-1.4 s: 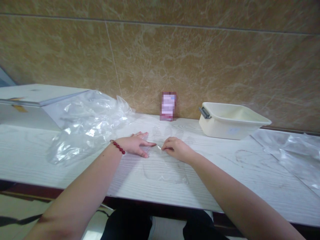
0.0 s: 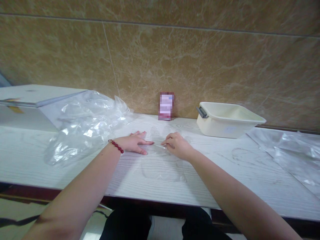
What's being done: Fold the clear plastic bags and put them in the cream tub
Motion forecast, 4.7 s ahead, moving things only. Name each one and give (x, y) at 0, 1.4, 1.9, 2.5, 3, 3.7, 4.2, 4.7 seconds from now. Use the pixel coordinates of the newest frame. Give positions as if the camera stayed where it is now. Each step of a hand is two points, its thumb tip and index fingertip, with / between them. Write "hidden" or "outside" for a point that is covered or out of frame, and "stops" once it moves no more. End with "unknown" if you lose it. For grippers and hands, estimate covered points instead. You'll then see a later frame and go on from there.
right hand: (167, 146)/(161, 146) (168, 147)/(160, 141) (160, 149)/(159, 145) (164, 152)/(163, 146) (165, 152)/(164, 146) (188, 132)/(187, 132) (191, 140)/(192, 141) (189, 138)/(188, 140)

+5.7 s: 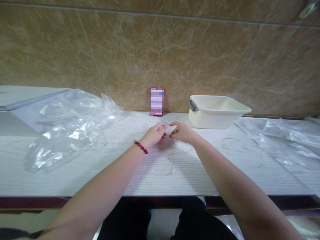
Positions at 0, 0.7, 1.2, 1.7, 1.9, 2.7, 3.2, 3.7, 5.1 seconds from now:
clear plastic bag: (164, 148) (163, 148) (163, 148) (163, 149) (163, 148) (163, 149) (163, 149) (163, 150) (155, 149)
left hand: (167, 126)/(169, 126) (166, 131)/(165, 134) (161, 135)/(161, 136) (159, 135)/(160, 134) (159, 135)/(160, 135) (167, 143)/(170, 139) (169, 147)/(170, 143) (163, 142)/(163, 142) (151, 129)/(154, 128)
right hand: (171, 137)/(169, 126) (170, 139)/(166, 130) (175, 136)/(172, 135) (174, 142)/(172, 136) (174, 143)/(171, 136) (174, 144)/(171, 137) (175, 145)/(171, 137) (176, 147)/(172, 138) (181, 154)/(174, 153)

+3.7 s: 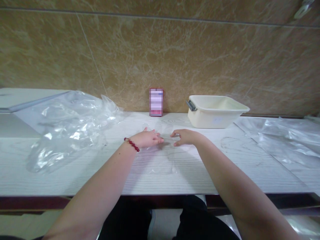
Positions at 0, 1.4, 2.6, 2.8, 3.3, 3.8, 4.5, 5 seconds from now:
clear plastic bag: (162, 149) (154, 149) (153, 146) (155, 145) (162, 145) (161, 143) (164, 139) (164, 141)
left hand: (163, 141)/(163, 142) (151, 129)/(154, 128) (149, 125)/(150, 128) (150, 123)/(152, 129) (151, 121)/(157, 135) (147, 127)/(158, 136) (155, 140)/(156, 144) (152, 139)/(155, 140)
right hand: (176, 146)/(171, 137) (180, 153)/(173, 152) (180, 159)/(174, 156) (183, 157)/(178, 155) (190, 153)/(191, 154) (182, 132)/(184, 134) (174, 129)/(176, 130) (178, 141)/(176, 133)

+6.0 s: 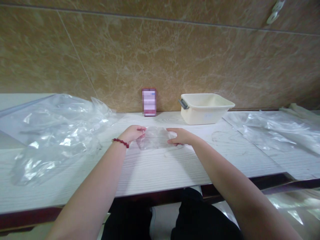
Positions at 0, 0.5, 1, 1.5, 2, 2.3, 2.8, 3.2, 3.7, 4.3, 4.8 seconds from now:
left hand: (145, 134)/(148, 131) (144, 133)/(146, 128) (144, 132)/(145, 128) (139, 127)/(139, 124) (137, 126)/(137, 122) (136, 126)/(134, 123) (137, 127)/(136, 123) (138, 132)/(137, 129) (141, 129)/(141, 127) (146, 130)/(142, 125) (141, 130)/(144, 121)

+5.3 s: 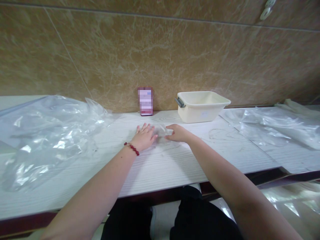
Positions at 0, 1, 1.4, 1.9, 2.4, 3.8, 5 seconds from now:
left hand: (156, 136)/(154, 128) (153, 136)/(151, 129) (156, 133)/(152, 125) (163, 132)/(160, 125) (155, 131)/(153, 126) (155, 138)/(156, 132) (155, 133)/(156, 137)
right hand: (165, 136)/(166, 127) (155, 135)/(156, 127) (157, 136)/(157, 127) (160, 136)/(158, 126) (158, 134)/(158, 127) (171, 140)/(171, 142) (164, 130)/(163, 120)

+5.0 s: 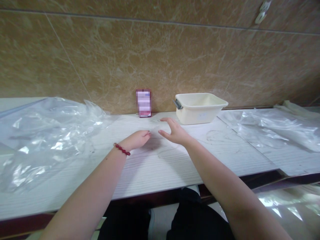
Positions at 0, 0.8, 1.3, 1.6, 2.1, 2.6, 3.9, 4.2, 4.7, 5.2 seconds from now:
clear plastic bag: (157, 133) (156, 134) (155, 135) (155, 135) (156, 135) (155, 131) (158, 132) (158, 132) (157, 130) (155, 125)
left hand: (152, 135)/(153, 138) (148, 126)/(155, 124) (147, 128)/(152, 125) (148, 133)/(155, 125) (147, 132)/(153, 125) (147, 131)/(153, 125) (149, 125)/(157, 126) (150, 126)/(157, 125) (147, 124)/(154, 123) (143, 121)/(150, 119)
right hand: (160, 132)/(160, 121) (163, 127)/(159, 127) (163, 132)/(160, 130) (163, 131)/(162, 130) (165, 130)/(161, 126) (165, 129)/(163, 127) (169, 127)/(173, 126) (169, 129)/(174, 129) (168, 128)/(171, 127) (164, 126)/(164, 125)

